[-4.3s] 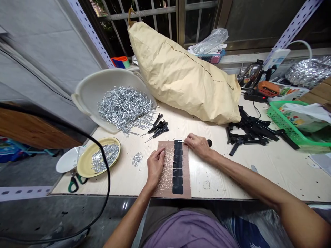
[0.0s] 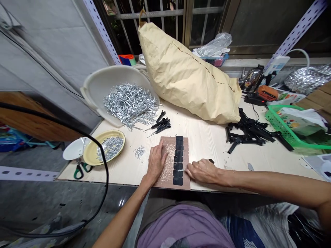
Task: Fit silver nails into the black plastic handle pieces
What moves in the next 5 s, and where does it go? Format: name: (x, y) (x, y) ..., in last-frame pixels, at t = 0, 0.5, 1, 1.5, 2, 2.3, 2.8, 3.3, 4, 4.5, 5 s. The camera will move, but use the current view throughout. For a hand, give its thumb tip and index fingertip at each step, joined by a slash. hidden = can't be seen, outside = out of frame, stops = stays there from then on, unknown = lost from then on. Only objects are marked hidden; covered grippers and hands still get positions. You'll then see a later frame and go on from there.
black plastic handle piece with silver nail: (200, 166) (212, 155) stops
black plastic handle piece with silver nail: (163, 129) (163, 129) (163, 130) (164, 131) (155, 132) (176, 170) (198, 203) (201, 197) (203, 183) (201, 184) (197, 183)
left hand: (167, 152)/(164, 139) (164, 154)/(166, 146) (131, 163)/(135, 159) (138, 166)/(142, 164) (142, 164)/(145, 164) (147, 163)/(147, 164) (174, 199)/(171, 192) (181, 191)/(178, 186) (178, 179)/(178, 175) (178, 178)/(178, 176) (176, 173)/(173, 174)
right hand: (186, 168)/(192, 167) (192, 145)/(196, 146) (154, 135)/(156, 136) (155, 135)/(157, 136) (147, 134)/(143, 132) (165, 169)/(158, 163) (186, 204)/(175, 192) (191, 195)/(181, 185) (189, 183)/(184, 179) (187, 182)/(183, 178) (183, 181)/(182, 175)

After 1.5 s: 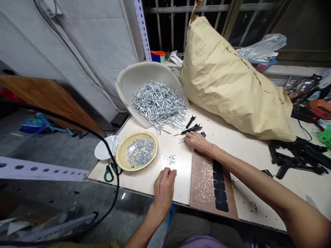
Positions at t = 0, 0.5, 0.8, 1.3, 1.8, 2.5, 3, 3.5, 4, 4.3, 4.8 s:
black plastic handle piece with silver nail: (196, 137) (212, 144) (238, 196) outside (286, 247) (271, 220) (266, 219) (258, 215) (263, 206) (262, 207) (261, 205)
left hand: (173, 175)/(176, 173) (176, 173)/(179, 174) (194, 178)/(191, 178) outside/(251, 234) (267, 235)/(252, 222) (241, 208)/(232, 199) (239, 205)/(232, 200) (231, 197)/(224, 196) (237, 194)/(228, 190) (236, 192)/(228, 188) (237, 191)/(227, 187)
right hand: (187, 140)/(188, 142) (206, 146)/(199, 143) (226, 192)/(214, 183) outside/(258, 235) (270, 239)/(256, 222) (251, 214)/(240, 206) (246, 211)/(237, 203) (238, 208)/(234, 199) (246, 201)/(241, 197) (244, 198)/(238, 195) (242, 195)/(237, 194)

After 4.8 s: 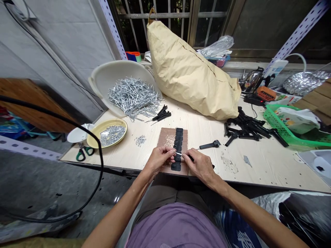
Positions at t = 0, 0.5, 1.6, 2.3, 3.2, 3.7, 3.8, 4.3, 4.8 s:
black plastic handle piece with silver nail: (198, 161) (201, 138) (198, 156) (198, 145) hidden hidden hidden (210, 141) (210, 141)
black plastic handle piece with silver nail: hidden hidden hidden hidden (154, 118) (159, 117) (160, 117) (177, 133) (171, 142)
left hand: (178, 151)/(175, 152) (164, 143)/(160, 137) (164, 144)/(159, 138) (164, 146)/(160, 138) (152, 149)/(154, 142) (128, 145)/(132, 135) (127, 143)/(132, 135) (133, 144)/(137, 144) (143, 138)/(146, 141)
right hand: (185, 156)/(184, 157) (189, 135)/(190, 136) (185, 154)/(188, 157) (185, 148)/(186, 151) (158, 120)/(156, 120) (156, 119)/(151, 117) (158, 118)/(153, 115) (170, 134)/(169, 134) (162, 142)/(159, 141)

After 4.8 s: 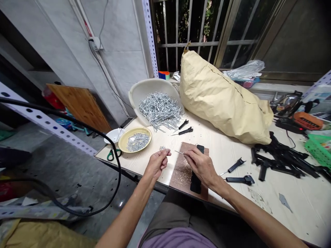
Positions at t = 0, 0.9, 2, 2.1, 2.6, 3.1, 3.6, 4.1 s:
black plastic handle piece with silver nail: (197, 159) (204, 167) (207, 174) (206, 174) (209, 182) (211, 171) (212, 168) (213, 164)
left hand: (169, 150)/(170, 152) (180, 157)/(182, 156) (189, 161)/(189, 166) (190, 161)/(189, 166) (192, 161)/(191, 166) (194, 158)/(194, 164) (196, 157)/(194, 161) (193, 153)/(192, 158)
right hand: (187, 157)/(184, 155) (192, 163)/(189, 162) (197, 167)/(195, 169) (196, 166)/(197, 174) (196, 165)/(195, 173) (200, 163)/(199, 164) (200, 162)/(197, 160) (202, 160)/(201, 159)

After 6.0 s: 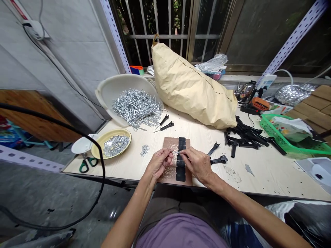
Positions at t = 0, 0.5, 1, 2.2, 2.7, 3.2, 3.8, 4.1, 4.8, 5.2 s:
left hand: (172, 150)/(172, 152) (173, 150)/(172, 154) (174, 150)/(174, 154) (178, 150)/(177, 155) (175, 149)/(174, 154) (173, 150)/(174, 154) (173, 152)/(175, 155) (173, 153)/(173, 156) (173, 153)/(174, 157) (171, 152)/(170, 153)

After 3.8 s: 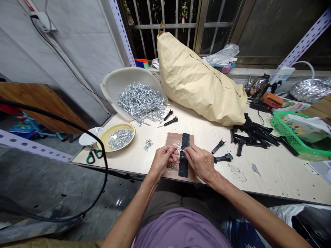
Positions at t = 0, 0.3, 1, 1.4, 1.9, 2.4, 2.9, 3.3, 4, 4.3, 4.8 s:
black plastic handle piece with silver nail: (199, 156) (198, 157) (197, 156) (199, 156) (198, 156) (199, 157) (198, 158) (198, 157) (201, 156) (199, 158) (200, 164)
left hand: (177, 147)/(178, 151) (177, 148)/(177, 151) (177, 148)/(178, 152) (174, 147)/(174, 148) (177, 147)/(177, 150) (178, 148)/(178, 151) (179, 148)/(179, 149) (180, 148)/(179, 153) stops

